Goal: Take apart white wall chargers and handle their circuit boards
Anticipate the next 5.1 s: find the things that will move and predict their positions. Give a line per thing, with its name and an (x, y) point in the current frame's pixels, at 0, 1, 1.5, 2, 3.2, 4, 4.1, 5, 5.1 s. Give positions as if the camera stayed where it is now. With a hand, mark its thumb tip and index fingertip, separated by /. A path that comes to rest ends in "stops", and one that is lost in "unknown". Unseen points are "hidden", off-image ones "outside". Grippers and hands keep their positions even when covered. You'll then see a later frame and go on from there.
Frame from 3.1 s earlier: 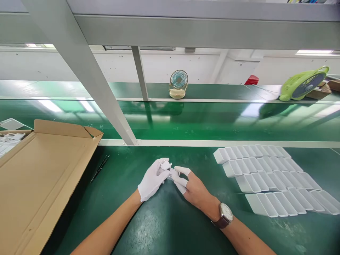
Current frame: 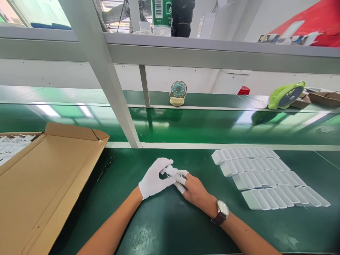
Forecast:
left hand: (171, 178)/(172, 162) (175, 181)/(173, 162) (169, 169)/(169, 167) (172, 178)/(171, 175) (169, 178)/(169, 176) (174, 174)/(172, 170) (172, 182)/(170, 175) unknown
right hand: (178, 183)/(171, 175) (177, 170)/(169, 168) (177, 171)/(172, 166) (178, 173)/(173, 166) (181, 171)/(176, 165) (185, 175)/(181, 176) (187, 176)/(182, 177) (183, 173)/(179, 175) (183, 173)/(178, 174)

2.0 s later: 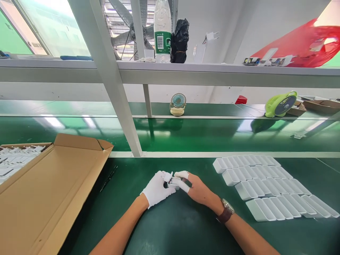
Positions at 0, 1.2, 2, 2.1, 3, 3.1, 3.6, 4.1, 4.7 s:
white wall charger: (173, 182) (178, 176) (178, 180) (176, 181) (178, 178) (178, 177) (178, 174) (178, 176) (189, 180)
right hand: (180, 182)/(175, 174) (183, 180)/(178, 174) (187, 184)/(183, 185) (189, 185)/(184, 187) (185, 183)/(181, 184) (185, 183)/(180, 183) (181, 187)/(175, 175) (179, 188)/(170, 181) (184, 182)/(180, 175)

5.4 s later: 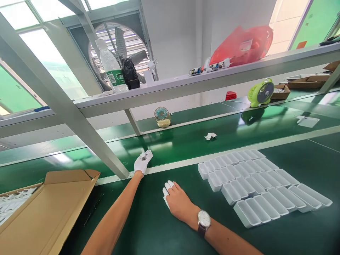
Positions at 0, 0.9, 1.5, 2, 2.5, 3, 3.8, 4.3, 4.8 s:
white wall charger: (148, 155) (33, 178) stops
charger circuit board with plug cap: (211, 136) (211, 136) (197, 137) (187, 139) (145, 188) (116, 218) (172, 189) (179, 189) (155, 197)
white charger shell: (214, 181) (214, 181) (214, 181) (214, 181) (214, 181) (214, 181) (214, 181) (214, 180) (181, 164)
left hand: (150, 152)/(148, 151) (179, 163)/(178, 159) (197, 143)/(196, 138) (182, 143)/(179, 140) (161, 185)/(160, 168) (158, 196)/(155, 180) (174, 181)/(174, 170) (216, 194)/(217, 189) (180, 172)/(183, 173)
right hand: (166, 198)/(163, 190) (166, 200)/(163, 195) (165, 200)/(166, 200) (165, 199)/(163, 192) (167, 189)/(169, 172) (162, 197)/(164, 177) (174, 187)/(170, 181) (177, 185)/(177, 178) (165, 199)/(165, 183)

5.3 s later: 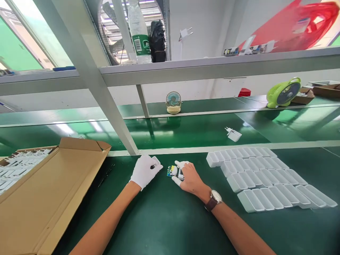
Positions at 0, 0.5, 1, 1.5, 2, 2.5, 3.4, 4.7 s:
charger circuit board with plug cap: (173, 171) (172, 172) (173, 172) (173, 170) (169, 171) (165, 177) (166, 177) hidden
white charger shell: (156, 163) (161, 169) (156, 171) (159, 174) (161, 176) (161, 180) (163, 181) hidden
left hand: (160, 166)/(158, 168) (157, 173)/(154, 156) (159, 175)/(154, 156) (162, 181)/(160, 169) (164, 180)/(161, 176) (167, 183)/(163, 179) (168, 183)/(164, 178) unknown
right hand: (174, 177)/(175, 161) (175, 178)/(173, 164) (176, 180)/(176, 174) (179, 176)/(174, 165) (177, 179)/(172, 166) (173, 185)/(168, 169) (172, 185)/(167, 169) (175, 180)/(170, 169)

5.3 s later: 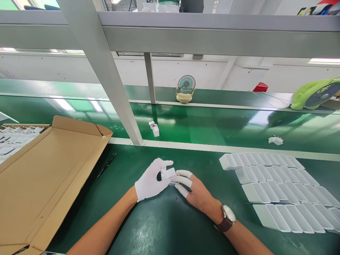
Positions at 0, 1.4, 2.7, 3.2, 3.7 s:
charger circuit board with plug cap: (169, 174) (169, 179) (174, 169) (173, 167) (169, 173)
left hand: (168, 177)/(172, 165) (169, 188)/(173, 162) (176, 187)/(177, 165) (174, 185)/(177, 166) (173, 182)/(172, 167)
right hand: (179, 186)/(172, 177) (176, 188)/(167, 179) (181, 173)/(172, 169) (180, 175)/(172, 169) (176, 183)/(169, 173)

